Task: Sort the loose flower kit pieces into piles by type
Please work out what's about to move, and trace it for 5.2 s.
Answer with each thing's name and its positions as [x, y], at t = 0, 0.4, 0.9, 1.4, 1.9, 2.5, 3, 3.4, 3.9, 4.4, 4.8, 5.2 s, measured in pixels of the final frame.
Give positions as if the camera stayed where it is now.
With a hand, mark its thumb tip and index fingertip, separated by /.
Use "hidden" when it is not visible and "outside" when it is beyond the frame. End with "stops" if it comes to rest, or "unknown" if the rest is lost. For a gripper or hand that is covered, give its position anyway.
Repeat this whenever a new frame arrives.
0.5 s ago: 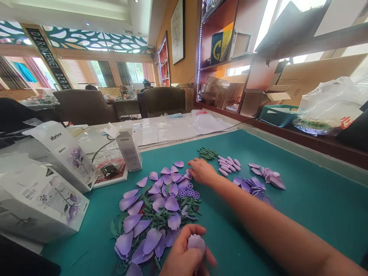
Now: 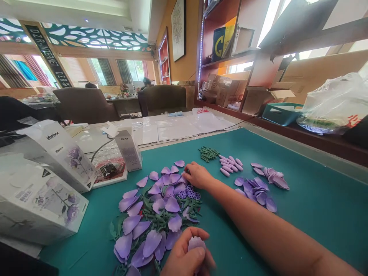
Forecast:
bunch of small frilled purple petals: [197, 245] [195, 244] [182, 234] [161, 224] [182, 254] [168, 227] [158, 220] [173, 240] [173, 239] [168, 242] [179, 255] [190, 270]
small purple petal: hidden hidden hidden hidden hidden hidden [164, 189] [163, 189] [162, 199] [160, 217] hidden hidden
left hand: [203, 250]/[202, 239] [205, 249]/[202, 237] [187, 233]/[188, 218] [166, 228]/[170, 219] [182, 266]/[187, 263] [178, 225]/[179, 223] [151, 206]/[167, 205] [170, 213]/[177, 213] [180, 222]/[178, 212] [152, 207]/[170, 204] [180, 222]/[184, 227] [196, 244]/[200, 241]
right hand: [184, 174]/[185, 174] [179, 162]/[179, 166] [167, 168]/[168, 171] [154, 175]/[154, 177] [148, 177]/[147, 179] [153, 169]/[154, 172] [158, 221]/[164, 216] [166, 189]/[164, 186] [166, 181]/[166, 186] [161, 210]/[156, 209] [155, 201]/[147, 208] [146, 221]/[145, 219]

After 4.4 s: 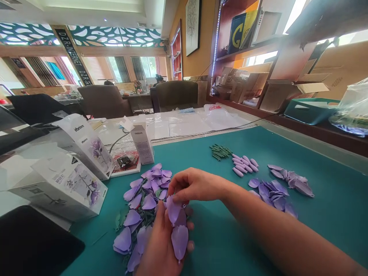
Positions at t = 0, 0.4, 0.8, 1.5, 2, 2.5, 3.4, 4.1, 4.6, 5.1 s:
bunch of small frilled purple petals: [179, 234] [190, 248] [200, 264] [175, 239] [190, 254] [214, 269] [174, 235] [205, 270] [216, 273] outside
left hand: [165, 199]/[181, 198] [192, 217]/[195, 222] [208, 240]/[211, 238] [160, 200]/[178, 205] [193, 222]/[197, 219] outside [159, 200]/[177, 203] [218, 255]/[217, 248] outside outside
right hand: [174, 203]/[169, 201] [168, 194]/[160, 199] [158, 211]/[157, 210] [174, 218]/[172, 213] [169, 192]/[163, 197] [159, 220]/[150, 221] [172, 193]/[161, 194] [176, 185]/[173, 184] [166, 240]/[170, 228] [172, 231]/[173, 225]

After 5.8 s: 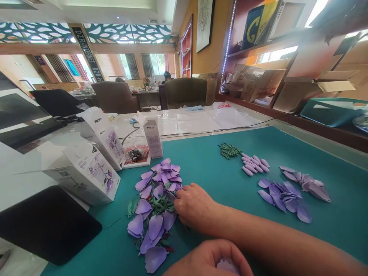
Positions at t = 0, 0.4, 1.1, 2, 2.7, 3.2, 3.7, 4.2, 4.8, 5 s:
bunch of small frilled purple petals: [227, 267] [225, 262] [187, 227] hidden [223, 264] [185, 223] [193, 231] [219, 249] [220, 248] [208, 245]
frilled purple petal: hidden hidden hidden hidden [171, 223] [171, 223] [171, 223] [171, 223] [169, 218] [171, 189]
left hand: outside outside [178, 189]/[192, 196] unknown
right hand: [181, 212]/[182, 212] [181, 208]/[181, 209] [192, 204]/[187, 205] [163, 224]/[160, 227] [166, 202]/[164, 203] [185, 189]/[182, 192] [185, 179]/[179, 184] [172, 220]/[168, 222] [173, 210]/[171, 210] [177, 189]/[174, 185]

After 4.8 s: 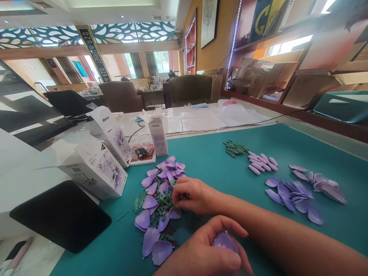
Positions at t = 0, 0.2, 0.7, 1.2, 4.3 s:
bunch of small frilled purple petals: [225, 245] [213, 241] [185, 215] [187, 217] [231, 172]
frilled purple petal: [175, 213] [176, 186] [183, 190] hidden hidden
left hand: [238, 266]/[244, 241] [222, 229]/[222, 217] [174, 186]/[188, 189] [194, 196]/[192, 193] [228, 150]/[223, 147]
right hand: [178, 206]/[177, 206] [182, 186]/[179, 182] [188, 193]/[185, 192] [198, 169]/[194, 169] unknown

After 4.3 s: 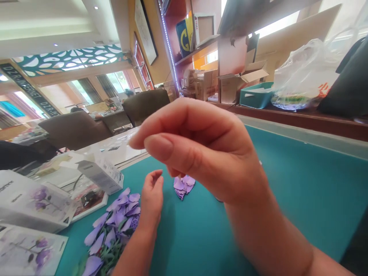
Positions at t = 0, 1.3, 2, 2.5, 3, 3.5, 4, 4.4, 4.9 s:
bunch of broad purple petals: hidden hidden outside outside outside outside [128, 274] outside outside
broad purple petal: hidden hidden hidden [119, 232] [122, 227] [121, 226] [110, 265] hidden hidden
broad purple petal: hidden hidden hidden hidden [103, 253] [103, 253] [103, 253] [103, 253] [112, 248]
left hand: [165, 172]/[164, 169] [139, 245]/[148, 262] [126, 244]/[135, 246] [129, 265]/outside [143, 269]/[154, 262] outside/[149, 253] [113, 247]/[134, 237] [141, 258]/[143, 255] [140, 265]/[144, 261]

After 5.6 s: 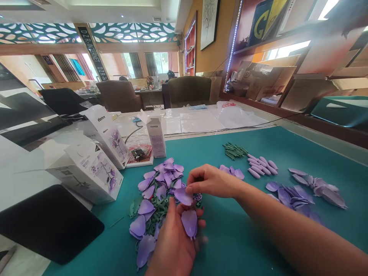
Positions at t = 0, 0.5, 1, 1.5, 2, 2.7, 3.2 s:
bunch of broad purple petals: [190, 224] [193, 231] [194, 234] [194, 235] [196, 235] [197, 237] [198, 243]
broad purple petal: [183, 196] [192, 231] hidden hidden hidden hidden hidden
broad purple petal: hidden hidden hidden [175, 188] [175, 197] [176, 200] [181, 195]
left hand: [175, 197]/[192, 200] [187, 204]/[196, 210] [188, 205]/[199, 215] [189, 204]/[200, 215] [189, 205]/[201, 216] [191, 205]/[204, 219] [191, 206]/[203, 216]
right hand: [186, 192]/[190, 194] [184, 187]/[178, 190] [184, 199]/[176, 195] [178, 194]/[175, 188] [176, 205]/[172, 194] [174, 206]/[173, 199] [178, 187]/[179, 185]

